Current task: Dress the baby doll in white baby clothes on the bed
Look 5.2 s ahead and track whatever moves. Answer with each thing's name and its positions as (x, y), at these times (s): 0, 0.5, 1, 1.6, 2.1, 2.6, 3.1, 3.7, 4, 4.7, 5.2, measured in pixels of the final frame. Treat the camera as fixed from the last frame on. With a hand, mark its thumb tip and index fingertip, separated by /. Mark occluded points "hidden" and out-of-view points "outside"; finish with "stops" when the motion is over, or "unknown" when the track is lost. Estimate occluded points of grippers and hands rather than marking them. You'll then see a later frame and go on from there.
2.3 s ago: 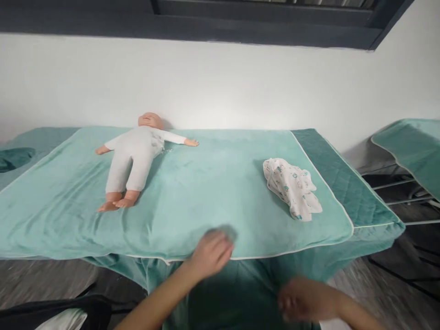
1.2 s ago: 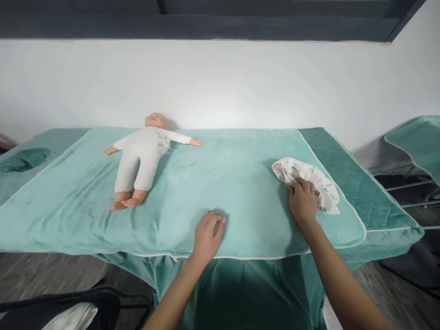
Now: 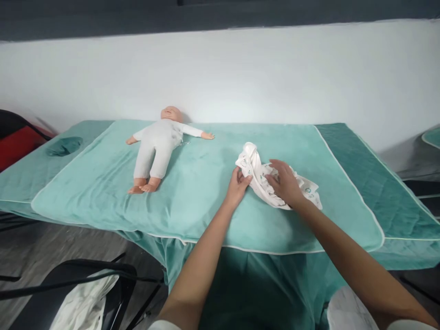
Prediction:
white long-sleeved baby shirt: (257, 176) (264, 179) (266, 180) (273, 182) (264, 180) (251, 187) (259, 176) (263, 166) (252, 182) (246, 182) (249, 166)
white baby garment with teal print: (298, 188) (299, 189) (302, 176) (348, 167) (329, 178) (339, 183) stops
left hand: (253, 175)/(244, 163) (264, 192)/(253, 165) (237, 175)/(234, 167) (242, 173)/(238, 166) (235, 161)/(235, 158) (259, 161)/(270, 140) (237, 149)/(246, 132) (198, 149)/(209, 135) (203, 154)/(207, 150) (229, 165)/(223, 157) (234, 154)/(228, 143)
right hand: (267, 176)/(267, 166) (264, 200)/(261, 189) (292, 179)/(298, 168) (341, 175)/(353, 156) (319, 178)/(333, 162) (279, 147)/(266, 134) (274, 160)/(273, 161) (319, 148)/(304, 142) (289, 154)/(282, 149) (254, 168)/(262, 155) (257, 155)/(264, 140)

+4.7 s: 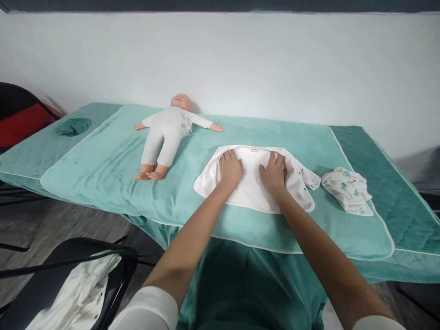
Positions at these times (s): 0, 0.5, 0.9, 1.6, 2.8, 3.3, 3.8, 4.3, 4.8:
white long-sleeved baby shirt: (252, 179) (257, 162) (255, 162) (256, 164) (260, 165) stops
left hand: (238, 160)/(232, 151) (243, 149)/(237, 137) (244, 146)/(238, 140) (253, 154)/(254, 149) (253, 156)/(252, 148) (254, 150)/(255, 144) (254, 150)/(255, 144) (254, 150)/(254, 143) (255, 163)/(251, 153)
right hand: (263, 165)/(272, 153) (267, 152)/(275, 137) (265, 150)/(276, 141) (267, 153)/(268, 145) (302, 159)/(300, 154) (311, 147)/(316, 144) (319, 151)/(322, 144) (291, 152)/(295, 147) (286, 147)/(288, 138)

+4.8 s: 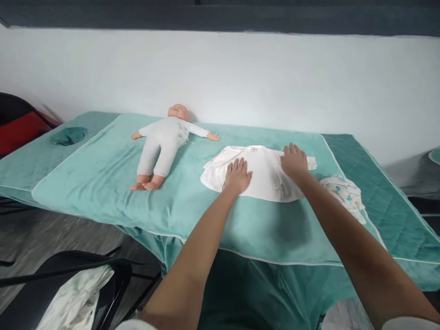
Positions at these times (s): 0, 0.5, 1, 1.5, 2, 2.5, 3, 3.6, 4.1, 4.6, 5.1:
left hand: (251, 172)/(248, 162) (227, 173)/(232, 166) (210, 169)/(207, 163) (202, 160)/(205, 158) (195, 151)/(197, 149) (204, 149)/(207, 148) (218, 158)/(219, 158) (217, 168)/(212, 172) (221, 179)/(221, 179) (233, 187)/(235, 186) (210, 173)/(210, 174)
right hand: (282, 156)/(284, 148) (239, 150)/(238, 155) (231, 155)/(237, 145) (233, 154)/(239, 160) (238, 159)/(239, 152) (236, 157)/(237, 151) (238, 159)/(238, 152) (243, 158)/(241, 150) (241, 156)/(246, 147) (246, 156)/(244, 146) (238, 151)/(238, 141)

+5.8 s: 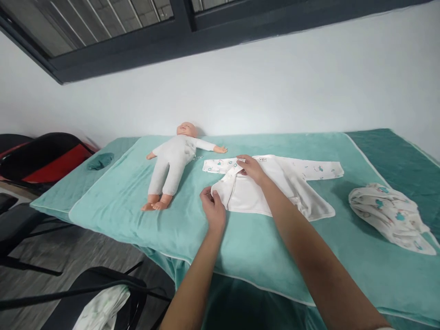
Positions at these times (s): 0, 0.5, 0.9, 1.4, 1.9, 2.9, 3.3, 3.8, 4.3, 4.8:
baby doll: (176, 152) (176, 152) (176, 152) (176, 152) (176, 152) (176, 152) (175, 152) (196, 149) (264, 164) (266, 173)
left hand: (214, 191)/(211, 189) (215, 197)/(217, 189) (225, 194)/(230, 187) (229, 193)/(230, 185) (232, 194)/(233, 186) (186, 180)/(186, 173) (163, 160)/(163, 161) (184, 152)/(191, 154) (258, 172)/(256, 169) (241, 170)/(246, 172)
right hand: (237, 162)/(236, 158) (235, 172)/(228, 164) (226, 178)/(224, 169) (226, 174)/(227, 164) (244, 172)/(248, 163) (247, 175)/(250, 164) (193, 139)/(201, 135) (200, 128)/(210, 126) (265, 136)/(278, 130) (237, 160)/(236, 151)

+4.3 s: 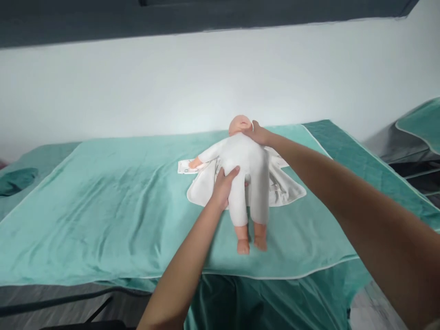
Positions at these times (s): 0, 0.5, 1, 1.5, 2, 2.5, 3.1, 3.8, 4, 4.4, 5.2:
baby doll: (244, 158) (246, 167) (249, 165) (254, 166) (255, 164) (255, 163) (251, 163) (249, 163) (245, 163) (244, 167) (245, 169)
white long-sleeved baby shirt: (273, 185) (273, 185) (224, 187) (224, 187) (223, 186) (225, 188) (226, 185) (228, 187) (226, 187) (236, 177) (228, 169)
left hand: (240, 166)/(237, 164) (222, 167)/(226, 169) (212, 167)/(213, 167) (205, 165)/(206, 163) (201, 163)/(201, 164) (212, 163)/(214, 166) (206, 163)/(206, 163) (215, 154)/(216, 156) (220, 145)/(221, 148) (251, 145)/(243, 145) (250, 151)/(252, 144)
right hand: (241, 130)/(251, 124) (216, 157)/(213, 148) (216, 157)/(215, 150) (216, 160)/(223, 157) (220, 161)/(225, 158) (217, 163)/(223, 159) (260, 140)/(256, 137) (265, 150)/(266, 143) (263, 151)/(262, 141) (258, 157)/(255, 145) (258, 163)/(256, 146)

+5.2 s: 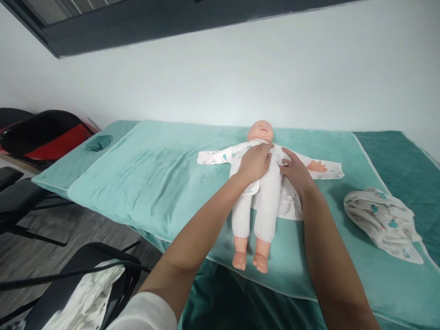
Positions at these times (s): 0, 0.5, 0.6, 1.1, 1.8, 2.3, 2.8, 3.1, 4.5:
baby doll: (263, 171) (259, 170) (259, 169) (258, 170) (257, 170) (256, 168) (253, 162) (251, 161) (245, 161)
white long-sleeved baby shirt: (241, 166) (241, 170) (241, 170) (242, 171) (242, 172) (244, 178) (291, 195) (290, 196) (301, 177)
right hand: (276, 167)/(280, 149) (275, 167)/(281, 150) (274, 167)/(281, 150) (275, 166)/(281, 151) (311, 153)/(309, 155) (328, 150)/(324, 153) (342, 140)/(331, 144) (334, 147)/(327, 149) (334, 141)/(319, 154)

